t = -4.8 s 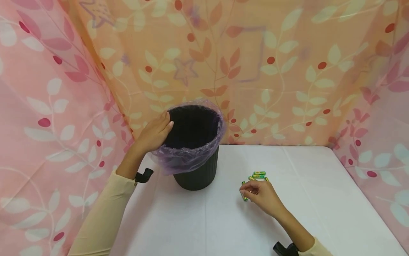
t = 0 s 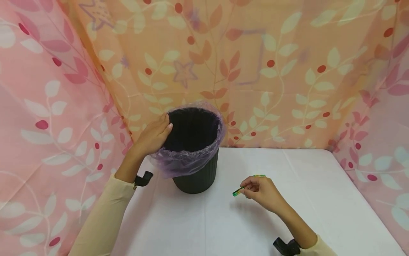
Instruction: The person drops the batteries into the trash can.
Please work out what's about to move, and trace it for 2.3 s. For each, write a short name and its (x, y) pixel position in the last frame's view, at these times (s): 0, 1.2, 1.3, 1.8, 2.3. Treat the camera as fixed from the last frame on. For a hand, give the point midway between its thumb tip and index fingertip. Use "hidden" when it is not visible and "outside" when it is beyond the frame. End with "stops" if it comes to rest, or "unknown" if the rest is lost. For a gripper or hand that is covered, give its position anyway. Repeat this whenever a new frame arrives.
green and gold battery: (238, 191) (224, 150) (221, 147) (210, 130) (202, 123)
right hand: (240, 192) (224, 147) (220, 143) (209, 124) (201, 117)

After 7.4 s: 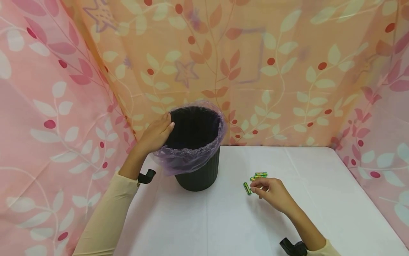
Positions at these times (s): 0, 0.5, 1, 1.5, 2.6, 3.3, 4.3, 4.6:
right hand: (251, 189) (252, 191) (255, 190) (257, 192) (259, 195) (259, 196) (261, 192) (261, 190)

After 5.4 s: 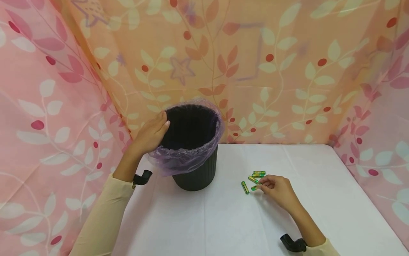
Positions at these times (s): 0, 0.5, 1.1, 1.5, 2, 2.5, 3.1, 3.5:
green and gold battery: (256, 187) (253, 186) (246, 176) (238, 166) (223, 154) (210, 145) (202, 137) (197, 133)
right hand: (259, 187) (255, 186) (247, 175) (238, 165) (225, 152) (211, 142) (203, 132) (197, 127)

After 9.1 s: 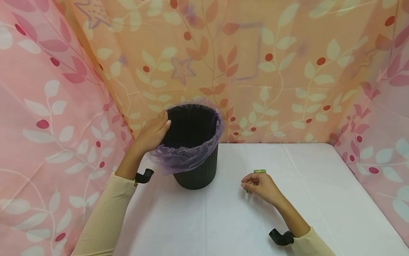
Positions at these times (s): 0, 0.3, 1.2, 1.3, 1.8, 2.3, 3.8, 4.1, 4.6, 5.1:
right hand: (241, 186) (242, 187) (243, 186) (244, 186) (245, 186) (246, 188) (248, 192) (248, 192) (248, 191) (247, 188)

